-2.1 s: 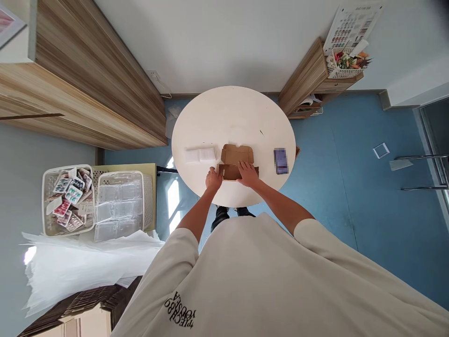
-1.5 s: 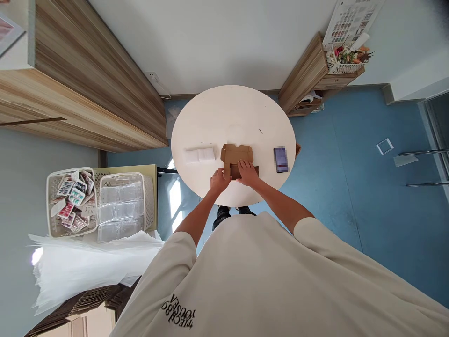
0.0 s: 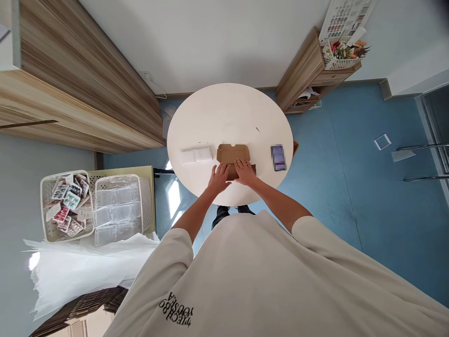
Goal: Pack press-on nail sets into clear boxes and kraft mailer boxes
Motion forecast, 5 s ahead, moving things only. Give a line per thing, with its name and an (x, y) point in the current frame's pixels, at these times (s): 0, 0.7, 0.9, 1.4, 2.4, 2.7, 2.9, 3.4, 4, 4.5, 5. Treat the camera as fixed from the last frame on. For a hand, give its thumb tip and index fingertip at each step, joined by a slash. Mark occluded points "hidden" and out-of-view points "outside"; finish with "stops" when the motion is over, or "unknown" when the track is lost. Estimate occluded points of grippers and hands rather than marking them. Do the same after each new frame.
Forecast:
white foam-wrapped nail box: (203, 154) (203, 154) (203, 154) (203, 154) (203, 154) (203, 154) (203, 154) (203, 154) (207, 154) (211, 145) (237, 171)
left hand: (229, 180)/(229, 167) (230, 182)/(232, 164) (231, 182)/(232, 165) (231, 182)/(232, 164) (229, 184)/(232, 166) (229, 184)/(232, 166) (229, 184)/(232, 166) (216, 168)/(217, 159) (205, 162)/(208, 152) (214, 154)/(213, 143) (236, 178)/(236, 170)
right hand: (235, 179)/(234, 162) (255, 177)/(256, 163) (249, 173)/(250, 161) (244, 172)/(246, 161) (244, 173)/(246, 168) (239, 179)/(240, 163) (239, 179)/(239, 163) (239, 179)/(238, 164) (239, 180)/(239, 164) (239, 180)/(238, 164) (239, 179)/(241, 161)

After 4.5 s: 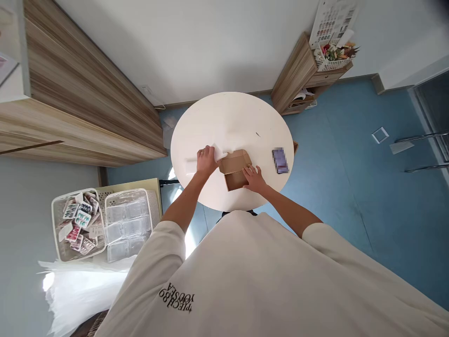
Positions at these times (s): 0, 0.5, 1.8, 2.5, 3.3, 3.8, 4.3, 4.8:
white foam-wrapped nail box: (214, 154) (241, 176) stops
white foam-wrapped nail box: (191, 166) (191, 166) (193, 166) (215, 170) (232, 178) stops
left hand: (218, 162)/(216, 152) (241, 184)/(240, 175) (197, 170)/(191, 168) (219, 175)/(210, 175) (238, 187)/(235, 180) (240, 192)/(243, 181) (226, 177)/(222, 170) (220, 162)/(223, 163)
right hand: (244, 185)/(242, 170) (244, 184)/(244, 166) (244, 184)/(244, 169) (244, 184)/(244, 169) (244, 184)/(244, 169) (243, 184)/(243, 169) (246, 181)/(246, 168) (254, 155)/(248, 156)

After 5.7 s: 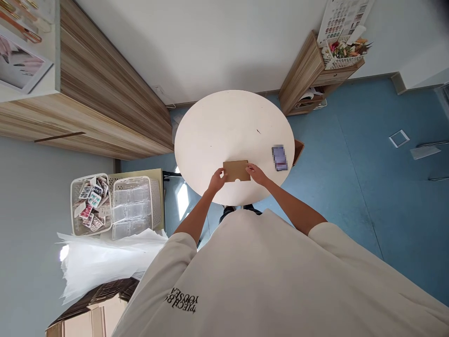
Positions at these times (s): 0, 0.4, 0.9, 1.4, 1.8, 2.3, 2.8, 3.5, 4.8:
left hand: (226, 173)/(226, 170) (226, 178)/(222, 174) (226, 178)/(224, 175) (225, 179)/(225, 169) (225, 180)/(225, 168) (226, 176)/(226, 173) (226, 178)/(227, 176) (225, 178)/(227, 172) (226, 190)/(228, 179)
right hand: (247, 167)/(245, 164) (247, 174)/(250, 167) (248, 175)/(251, 173) (247, 175)/(248, 171) (247, 179)/(245, 169) (248, 175)/(245, 171) (248, 178)/(247, 175) (250, 174)/(246, 171) (244, 184)/(244, 175)

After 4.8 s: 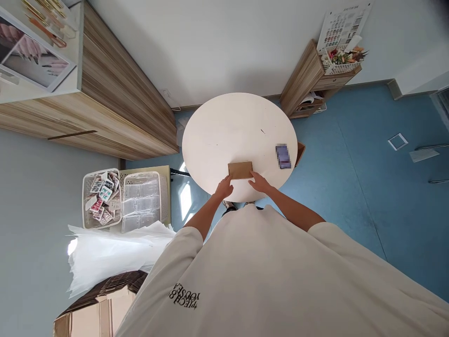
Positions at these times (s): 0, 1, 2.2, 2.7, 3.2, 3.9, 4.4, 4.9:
kraft mailer box: (240, 170) (239, 166) (308, 146) (302, 148) (302, 148) hidden hidden hidden
left hand: (232, 186)/(233, 176) (233, 179)/(230, 169) (320, 152)/(319, 141) (309, 151)/(308, 141) (286, 154)/(284, 143) (229, 180)/(224, 169) (203, 186)/(197, 177) (171, 189)/(169, 181)
right hand: (249, 181)/(249, 172) (246, 175)/(248, 168) (331, 156)/(331, 151) (324, 156)/(319, 153) (307, 151)/(301, 149) (250, 172)/(246, 171) (222, 171)/(219, 171) (186, 176)/(185, 175)

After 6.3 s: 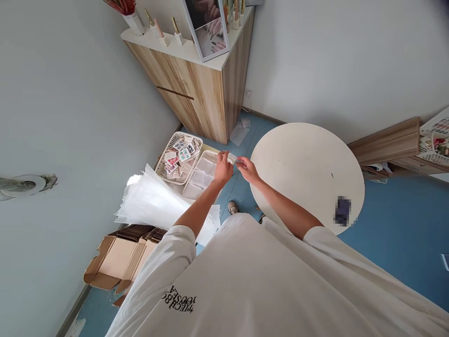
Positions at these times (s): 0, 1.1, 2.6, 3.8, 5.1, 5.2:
clear plastic box: (232, 159) (316, 200) (306, 195) stops
left hand: (229, 165)/(230, 151) (299, 206)/(301, 193) (292, 199)/(299, 188) (296, 195)/(295, 190) (292, 202)/(290, 189) (291, 201)/(290, 189)
right hand: (236, 164)/(235, 158) (306, 204)/(304, 194) (299, 203)/(296, 196) (303, 200)/(296, 196) (307, 190)/(302, 186) (308, 190)/(304, 185)

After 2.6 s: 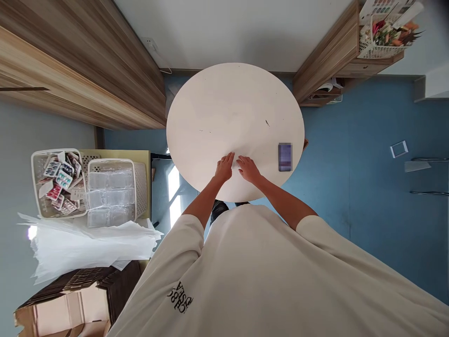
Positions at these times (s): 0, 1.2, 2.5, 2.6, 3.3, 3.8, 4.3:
left hand: (231, 169)/(236, 154) (232, 164)/(232, 158) (231, 172)/(227, 159) (230, 173)/(227, 159) (212, 167)/(211, 158) (161, 172)/(161, 163) (82, 192)/(78, 182)
right hand: (241, 170)/(236, 163) (241, 166)/(235, 163) (242, 154)/(238, 150) (243, 153)/(240, 148) (237, 154)/(231, 148) (182, 161)/(176, 161) (113, 180)/(107, 181)

